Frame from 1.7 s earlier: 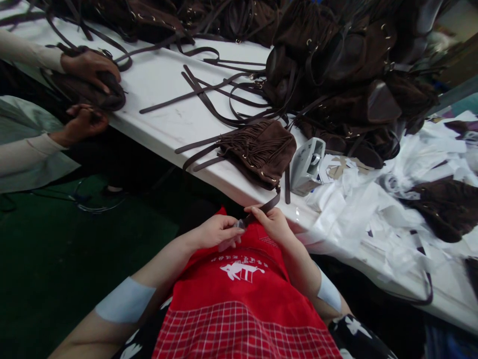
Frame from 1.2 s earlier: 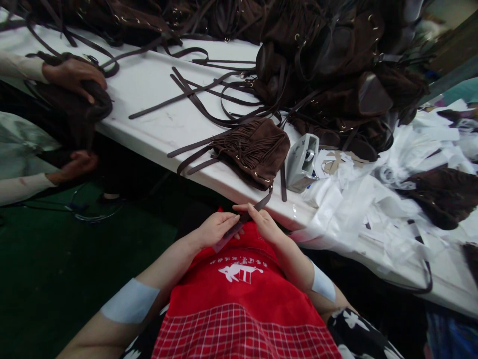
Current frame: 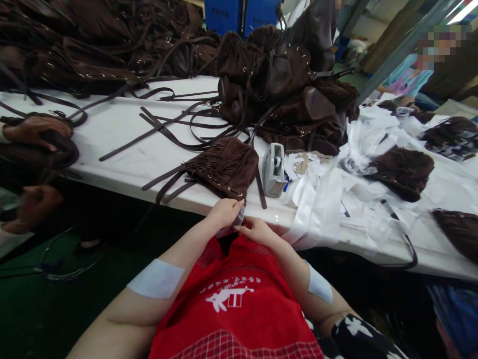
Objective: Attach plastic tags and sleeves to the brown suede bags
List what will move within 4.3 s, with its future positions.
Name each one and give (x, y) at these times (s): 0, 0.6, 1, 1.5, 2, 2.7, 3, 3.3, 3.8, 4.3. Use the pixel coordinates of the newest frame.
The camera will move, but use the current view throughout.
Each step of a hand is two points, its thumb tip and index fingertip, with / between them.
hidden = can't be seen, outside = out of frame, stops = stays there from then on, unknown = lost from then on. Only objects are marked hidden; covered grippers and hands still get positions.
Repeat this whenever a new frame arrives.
clear plastic strap sleeve: (239, 216) (229, 230) (236, 223) (236, 223) (241, 221) (241, 216) (236, 227) (235, 230) (239, 225) (237, 226)
left hand: (245, 201)/(241, 215) (230, 234)/(231, 244) (235, 228)/(237, 241) (233, 225)/(236, 237) (238, 222)/(240, 233) (240, 217)/(243, 234) (233, 228)/(231, 239) (233, 235)/(231, 251) (221, 221)/(226, 234) (233, 230)/(235, 245)
right hand: (236, 226)/(237, 228) (243, 207)/(246, 220) (248, 204)/(251, 195) (251, 204)/(250, 199) (255, 201)/(251, 200) (236, 219)/(229, 227) (245, 208)/(231, 216) (247, 208)/(231, 213) (240, 212)/(237, 222) (231, 243)/(228, 242)

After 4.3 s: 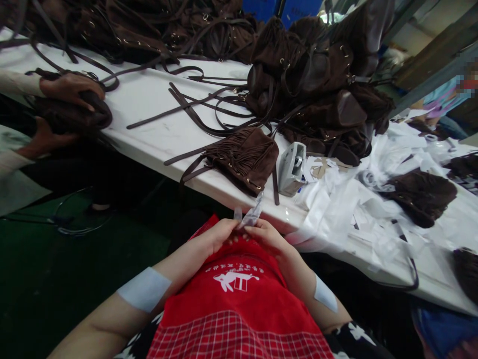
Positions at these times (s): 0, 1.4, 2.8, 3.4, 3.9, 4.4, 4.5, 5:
clear plastic strap sleeve: (251, 215) (253, 216) (250, 218) (248, 209) stops
left hand: (246, 219)/(245, 233) (242, 213)/(243, 220) (247, 226)/(248, 236) (251, 215)/(245, 224) (247, 214)/(241, 224) stops
right hand: (245, 230)/(241, 229) (248, 227)/(246, 226) (255, 215)/(256, 224) (258, 208)/(255, 217) (308, 174)/(310, 175) unknown

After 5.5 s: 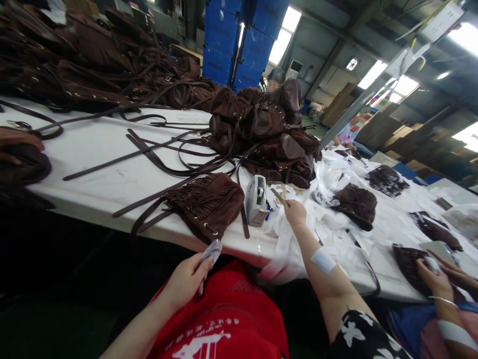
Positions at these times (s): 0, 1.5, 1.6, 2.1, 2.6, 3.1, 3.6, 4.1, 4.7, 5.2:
tan and white paper tag strip: (280, 197) (276, 210) (275, 211) (275, 211) (275, 210) (275, 209) (275, 207) (287, 202) (276, 218) (292, 201)
right hand: (284, 203)/(282, 204) (280, 224)/(279, 222) (281, 225)/(280, 221) (285, 226)/(279, 222) (284, 226)/(278, 221) (281, 223)/(277, 220) (283, 219)/(278, 218) (298, 204)/(298, 207) (276, 223)/(275, 223) (299, 210)/(296, 209)

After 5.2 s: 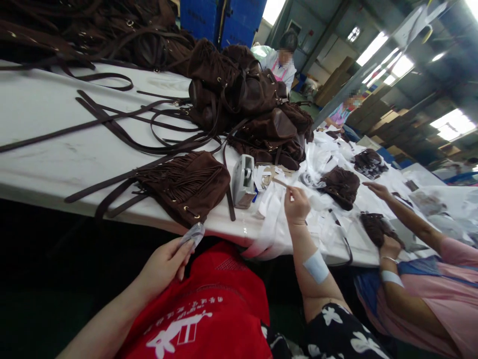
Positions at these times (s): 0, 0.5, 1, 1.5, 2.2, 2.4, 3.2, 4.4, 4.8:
clear plastic strap sleeve: (193, 235) (192, 236) (192, 236) (196, 237) (194, 230) (193, 233) (186, 241) (188, 239) (183, 243)
tan and white paper tag strip: (281, 183) (220, 244) (213, 256) (191, 243) (185, 231) (185, 232) (182, 232) hidden (183, 247)
left hand: (196, 242)/(193, 254) (189, 237)/(195, 250) (191, 237)/(197, 245) (196, 240)/(193, 255) (194, 233)/(190, 240) (195, 235)/(190, 246) (191, 239)/(190, 249) (192, 243)/(189, 251) (184, 232)/(184, 248)
right hand: (287, 193)/(284, 191) (240, 236)/(243, 239) (217, 262)/(221, 260) (200, 246)/(197, 251) (196, 245)/(191, 247) (196, 246)/(192, 252) (193, 238)/(188, 239) (191, 238)/(186, 239) (193, 257)/(178, 235)

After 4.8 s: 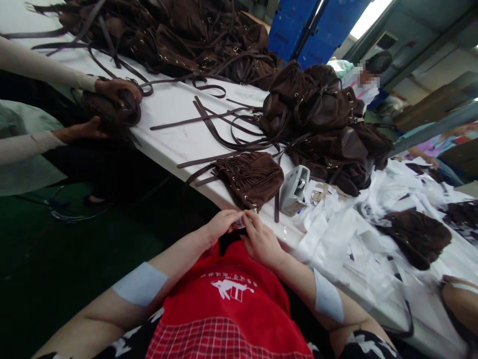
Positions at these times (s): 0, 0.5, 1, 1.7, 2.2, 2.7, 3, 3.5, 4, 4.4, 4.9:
clear plastic strap sleeve: (240, 220) (245, 219) (244, 220) (244, 217) (245, 219) (247, 218) (249, 218) (249, 219) stops
piece of clear tape: hidden hidden hidden hidden (302, 203) (302, 206) (268, 222) (251, 228) (248, 227) hidden hidden
left hand: (245, 212)/(240, 225) (249, 214)/(244, 225) (248, 217)/(243, 226) (250, 217)/(245, 224) (250, 218)/(244, 227) (250, 218)/(246, 226) (250, 219)/(248, 226) (249, 220)/(247, 227) (249, 219)/(247, 226) (249, 221)/(253, 219) (249, 225)/(250, 219)
right hand: (244, 235)/(239, 213) (251, 231)/(261, 206) (254, 224)/(255, 207) (307, 196)/(301, 201) (305, 203)/(303, 207) (296, 208)/(297, 214) (272, 221)/(269, 226) (252, 226)/(249, 233) (250, 231)/(245, 234) (244, 225)/(244, 236) (251, 235)/(247, 229)

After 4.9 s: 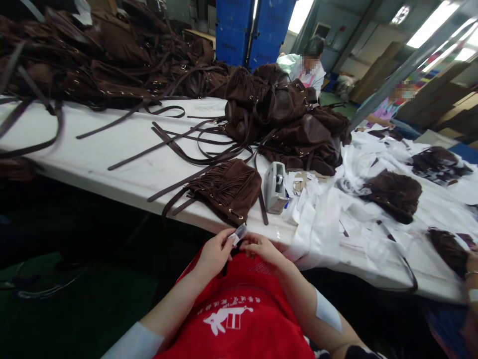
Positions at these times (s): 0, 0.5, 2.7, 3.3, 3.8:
brown suede fringed bag: (229, 189) (230, 191) (237, 173) stops
clear plastic strap sleeve: (239, 233) (249, 218) stops
tan and white paper tag strip: (235, 239) (254, 218) stops
long translucent plastic sleeve: hidden hidden (323, 215) (323, 221) (333, 225)
left hand: (236, 239)/(237, 232) (174, 211)/(172, 206) (183, 239)/(179, 241) unknown
right hand: (241, 248)/(237, 243) (254, 243)/(252, 242) (318, 229)/(319, 227) (320, 229)/(321, 236) (335, 224)/(330, 229)

